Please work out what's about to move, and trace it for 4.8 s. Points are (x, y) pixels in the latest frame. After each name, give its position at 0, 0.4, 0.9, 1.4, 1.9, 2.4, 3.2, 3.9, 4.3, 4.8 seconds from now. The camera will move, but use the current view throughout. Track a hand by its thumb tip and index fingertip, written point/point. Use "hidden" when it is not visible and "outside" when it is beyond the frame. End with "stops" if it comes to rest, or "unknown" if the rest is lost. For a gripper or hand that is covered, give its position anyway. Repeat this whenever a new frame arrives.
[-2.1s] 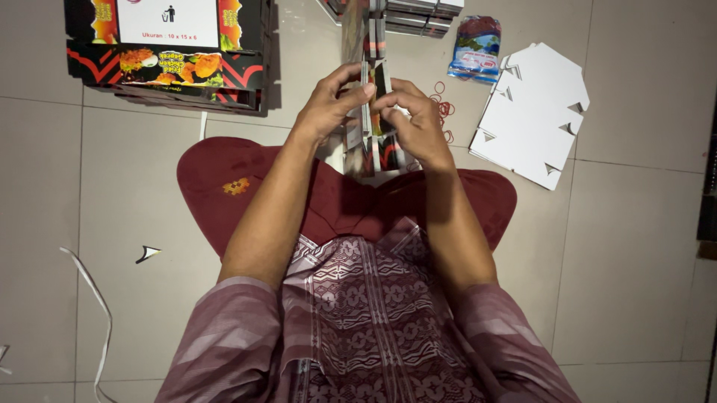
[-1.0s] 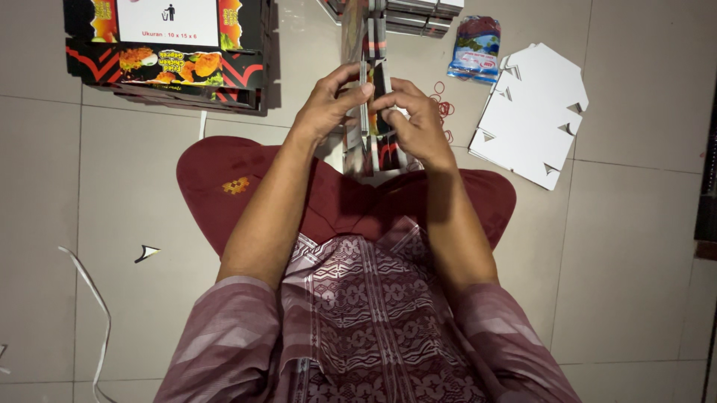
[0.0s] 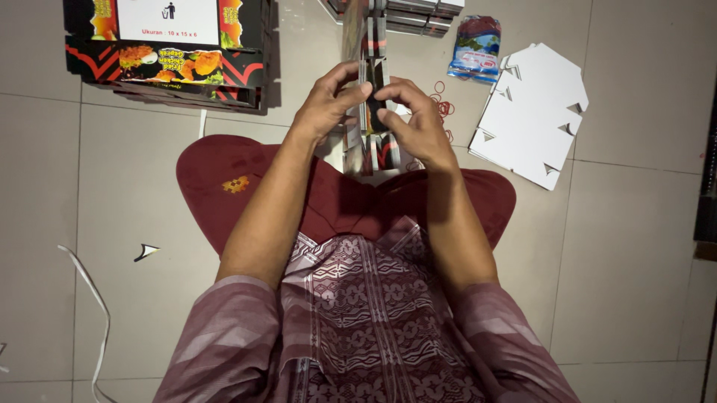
right hand: (381, 116)/(377, 103) (369, 119)/(376, 106) (366, 121)/(375, 108) (373, 116)/(374, 107) (379, 112)/(375, 102) (383, 112)/(375, 102) (367, 120)/(377, 108) (370, 118)/(375, 107) (369, 116)/(374, 106) (373, 113)/(373, 104)

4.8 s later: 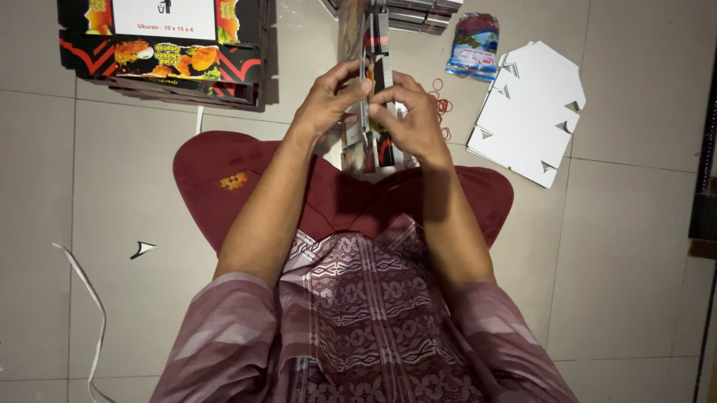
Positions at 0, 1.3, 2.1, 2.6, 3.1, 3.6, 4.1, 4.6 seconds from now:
left hand: (369, 82)/(363, 61) (368, 92)/(366, 69) (366, 96)/(363, 73) stops
right hand: (372, 111)/(373, 102) (367, 125)/(373, 113) (379, 127)/(371, 113) (371, 129)/(371, 116) (368, 128)/(373, 117) (363, 132)/(370, 120) (362, 133)/(370, 118) (377, 125)/(371, 114)

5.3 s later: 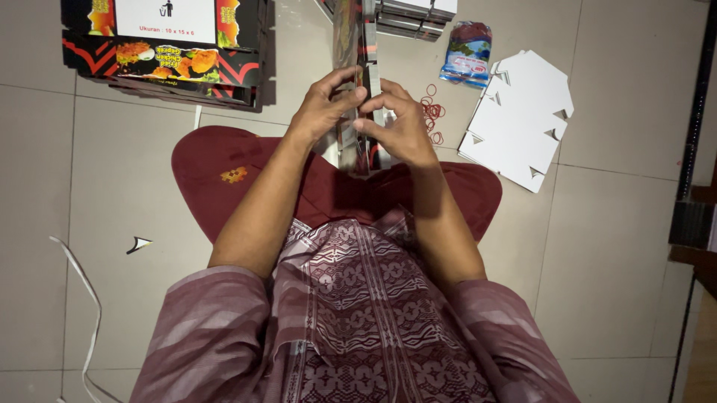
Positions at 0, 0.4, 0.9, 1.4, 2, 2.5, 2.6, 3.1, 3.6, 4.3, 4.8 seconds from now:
stack of flat cardboard box blanks: (357, 82) (359, 81) (356, 82) (358, 82) (337, 79) (341, 91) (336, 98) (337, 101) (336, 102) (337, 98) (339, 118)
white die-cut cardboard blank: (519, 119) (519, 119) (519, 119) (519, 119) (519, 119) (519, 119) (519, 119) (519, 119) (527, 126) (549, 110) (358, 57)
left hand: (363, 92)/(359, 68) (364, 93)/(359, 69) (361, 93)/(359, 68) (351, 80)/(358, 69) (338, 96)/(330, 68) (299, 101)/(303, 85) (301, 110)/(300, 102) (303, 112)/(297, 111) (294, 111)/(283, 115) (284, 110)/(271, 98) (291, 73)/(304, 91)
right hand: (359, 123)/(363, 110) (360, 125)/(366, 111) (365, 119)/(366, 105) (361, 119)/(383, 74) (359, 126)/(356, 112) (392, 108)/(384, 110) (388, 111)/(385, 109) (445, 113)/(466, 119) (462, 131)/(476, 139) (523, 127)/(529, 117) (339, 112)/(339, 123)

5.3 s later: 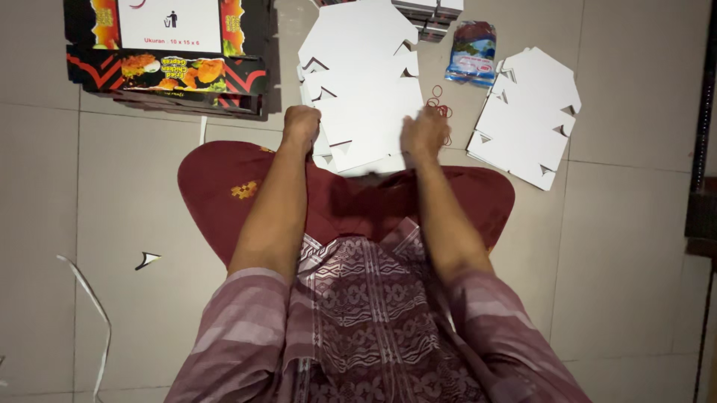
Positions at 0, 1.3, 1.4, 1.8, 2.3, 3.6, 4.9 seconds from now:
stack of flat cardboard box blanks: (361, 98) (367, 94) (375, 88) (375, 79) (376, 100) (374, 101) (365, 99)
left hand: (319, 113)/(321, 115) (332, 99)/(327, 96) (346, 80)/(337, 78) (367, 58)/(359, 35) (366, 94)/(366, 74) (388, 91)/(382, 84) (377, 87)/(370, 83)
right hand: (407, 119)/(420, 113) (422, 117)/(424, 127) (421, 116)/(422, 124) (424, 110)/(448, 95) (422, 75)/(450, 38) (425, 75)/(433, 50) (362, 143)/(363, 140)

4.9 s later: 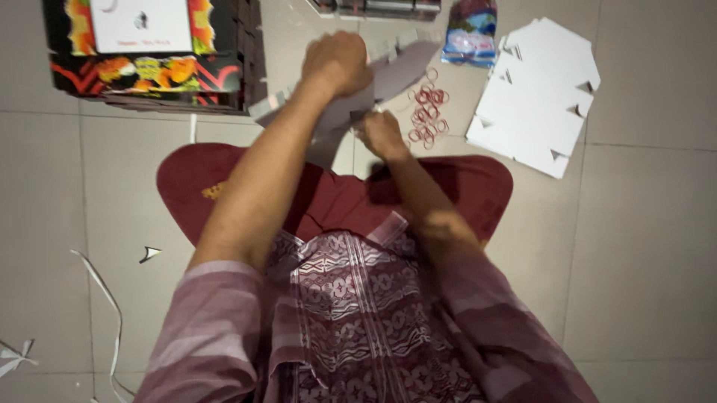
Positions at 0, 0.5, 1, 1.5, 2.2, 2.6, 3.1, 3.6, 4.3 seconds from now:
stack of flat cardboard box blanks: (350, 87) (348, 82) (353, 77) (355, 86) (395, 65) (395, 88) (378, 62) (357, 83) (363, 76)
red rubber band: hidden hidden (444, 81) (438, 72) (428, 60) (410, 51) (351, 56) hidden hidden
left hand: (361, 73)/(354, 70) (355, 68)/(349, 62) (364, 72)/(353, 67) (370, 81)/(361, 73) (349, 67)/(339, 70) (320, 54)/(328, 56) (323, 104)/(320, 92) (371, 85)/(357, 27) (371, 78)/(347, 2)
right hand: (357, 133)/(358, 131) (368, 132)/(367, 135) (454, 78)/(455, 52) (410, 63)/outside (483, 84)/(497, 28) (505, 89)/(500, 25) (418, 60)/(420, 58) (378, 91)/(372, 49) (487, 59)/(483, 34)

